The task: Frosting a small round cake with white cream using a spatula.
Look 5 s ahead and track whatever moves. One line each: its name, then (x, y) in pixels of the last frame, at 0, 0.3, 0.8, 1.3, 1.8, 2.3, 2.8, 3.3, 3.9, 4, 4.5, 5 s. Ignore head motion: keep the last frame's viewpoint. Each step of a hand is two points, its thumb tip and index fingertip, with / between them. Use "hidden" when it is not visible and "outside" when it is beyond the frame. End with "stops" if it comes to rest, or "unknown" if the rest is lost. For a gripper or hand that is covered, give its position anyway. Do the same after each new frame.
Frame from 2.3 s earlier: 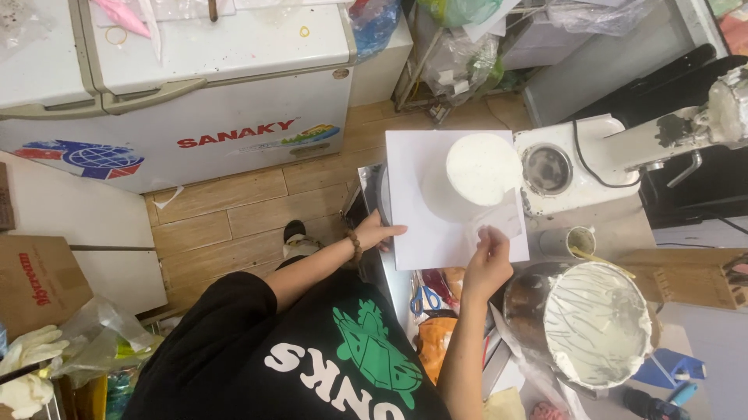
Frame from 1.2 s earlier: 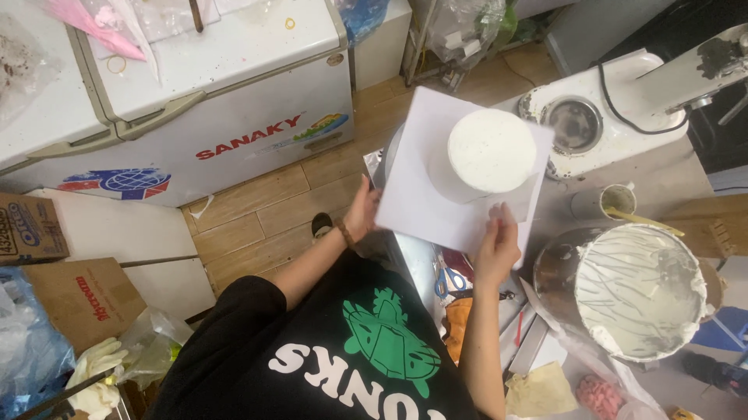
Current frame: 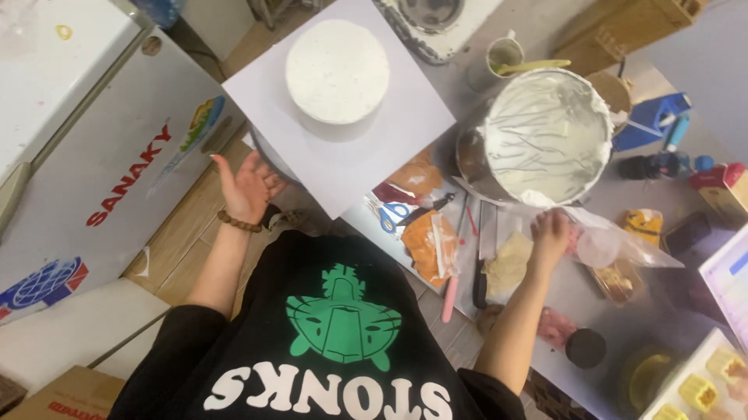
white frosted cake on square board: (338, 91) (338, 92) (332, 99) (353, 97) (347, 91) (343, 101) (338, 96) (341, 101) (344, 101) (343, 102) (350, 99) (353, 103)
metal spatula with pink handle: (452, 286) (452, 286) (452, 286) (452, 286) (452, 286) (452, 286) (452, 286) (452, 286) (472, 294) (515, 308) (690, 237) (594, 203)
clear plastic piping bag: (608, 237) (611, 241) (710, 218) (694, 218) (652, 208) (656, 191) stops
translucent plastic cake scraper: (521, 222) (510, 234) stops
small clear zip bag: (442, 245) (442, 245) (442, 245) (442, 245) (442, 245) (442, 245) (442, 245) (464, 248) (449, 242) stops
left hand: (211, 159)/(269, 150) (201, 167)/(258, 148) (190, 165)/(245, 144) (232, 159)/(233, 147) (259, 173)/(254, 159) (265, 166)/(263, 155) (268, 168)/(269, 158) (268, 168)/(269, 159) (270, 170)/(273, 159) (270, 169)/(272, 159) (278, 171)/(277, 159) (285, 180)/(282, 167)
right hand: (542, 215)/(544, 210) (552, 184)/(557, 175) (721, 213)/outside outside/(683, 231) (660, 188)/(652, 193) (496, 283)/(502, 276) (458, 276)/(464, 269) (478, 276)/(489, 256) (456, 293)/(476, 278) (514, 312)/(515, 292) (723, 266)/(717, 253) (617, 234)/(605, 223)

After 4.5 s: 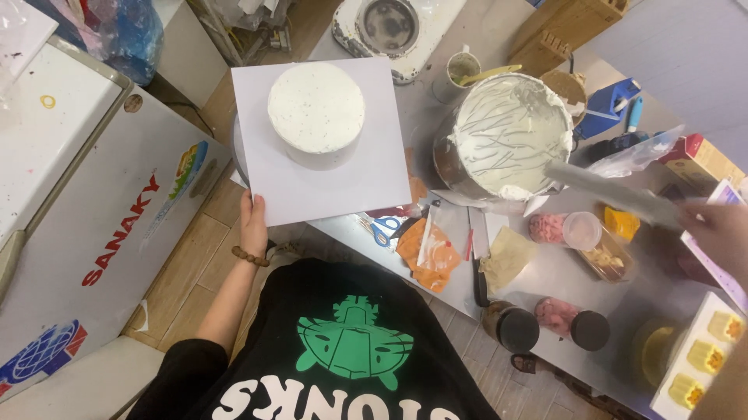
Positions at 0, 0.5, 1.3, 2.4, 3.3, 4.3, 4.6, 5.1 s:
white frosted cake on square board: (318, 121) (321, 125) (339, 123) (344, 128) (327, 125) (317, 115) (307, 112) (314, 112)
metal spatula with pink handle: (649, 207) (554, 187) (274, 150) (240, 148) (200, 159) (238, 164) (237, 163) (256, 150)
left hand: (257, 197)/(254, 187) (265, 205)/(260, 194) (238, 200)/(268, 188) (238, 208)/(295, 198) (226, 217)/(288, 193) (222, 209)/(281, 183) (192, 217)/(241, 172) (199, 208)/(257, 179)
right hand: (682, 230)/(675, 218) (580, 212)/(569, 204) (331, 132)/(309, 132) (292, 111)/(300, 114) (259, 123)/(257, 122) (284, 134)/(294, 135) (285, 128)/(294, 130) (296, 118)/(305, 124)

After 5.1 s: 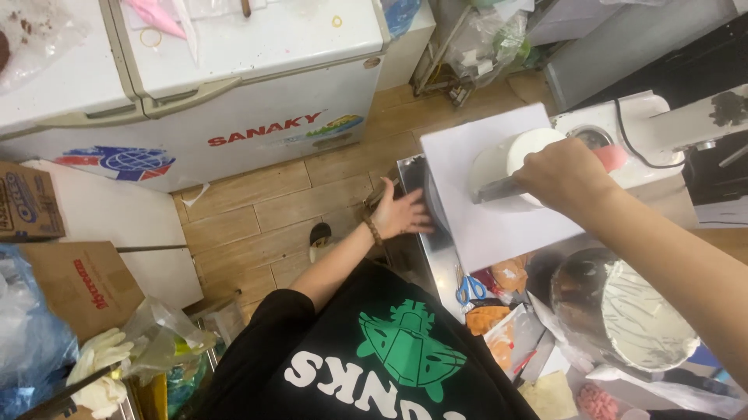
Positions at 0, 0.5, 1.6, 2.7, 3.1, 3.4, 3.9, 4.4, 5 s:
white frosted cake on square board: (514, 173) (516, 173) (508, 165) (498, 173) (498, 173) (498, 173) (498, 173) (499, 166) (492, 163)
metal spatula with pink handle: (520, 183) (519, 200) (516, 197) outside (707, 408) (674, 360) (586, 365) (578, 285) (543, 215)
left hand: (375, 175)/(419, 184) (378, 177)/(425, 183) (358, 162)/(403, 159) (381, 176)/(404, 187) (380, 180)/(400, 191) (386, 184)/(404, 194) (389, 187)/(408, 196) (395, 194)/(420, 209) (346, 178)/(393, 181)
right hand: (543, 178)/(545, 186) (551, 196)/(554, 201) (547, 193)/(548, 198) outside outside/(725, 413) (695, 388)/(684, 382) (588, 363)/(573, 349) (572, 315)/(584, 291) (547, 261)/(550, 236)

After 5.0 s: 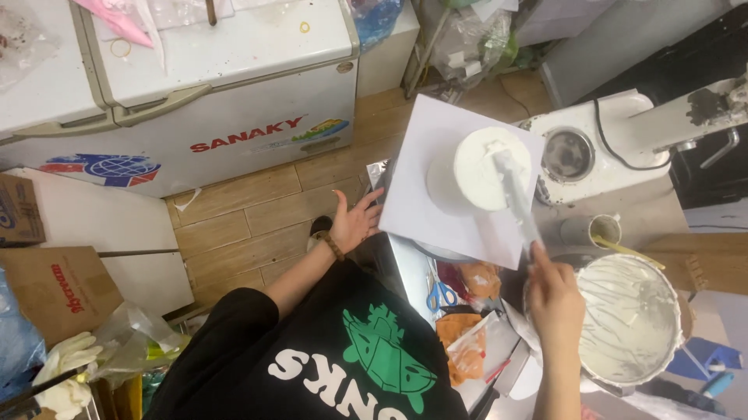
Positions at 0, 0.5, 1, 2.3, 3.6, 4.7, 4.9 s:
white frosted cake on square board: (479, 174) (469, 177) (468, 178) (474, 190) (486, 178) (485, 189) (485, 189)
metal spatula with pink handle: (528, 228) (522, 222) (518, 227) (507, 243) (599, 360) (511, 399) outside
left hand: (334, 191)/(384, 192) (348, 194)/(390, 206) (329, 171)/(377, 174) (347, 175)/(396, 191) (347, 158)/(388, 179) (358, 157)/(398, 186) (358, 162)/(410, 196)
right hand: (533, 274)/(535, 248) (530, 263)/(533, 239) (533, 268)/(533, 241) (513, 285)/(520, 262) (568, 378)/(585, 373) (506, 413)/(533, 414) outside

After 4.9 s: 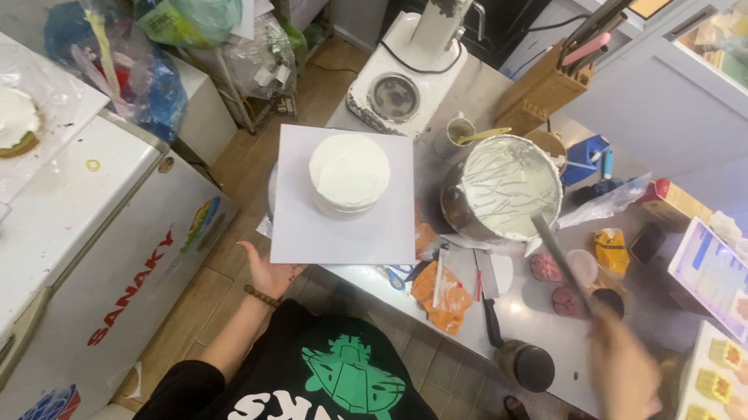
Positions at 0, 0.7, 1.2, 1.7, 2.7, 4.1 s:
metal spatula with pink handle: (573, 280) (571, 186) (609, 172) (534, 203) (542, 214) (538, 207)
left hand: (238, 240)/(305, 230) (232, 275)/(283, 250) (232, 272)/(279, 246) (241, 263)/(281, 242) (222, 274)/(282, 237) (226, 276)/(280, 240)
right hand: (590, 325)/(598, 308) (584, 189)/(582, 192) (577, 170)/(577, 172) (542, 202)/(539, 202) (558, 220)/(555, 223) (542, 201)/(540, 202)

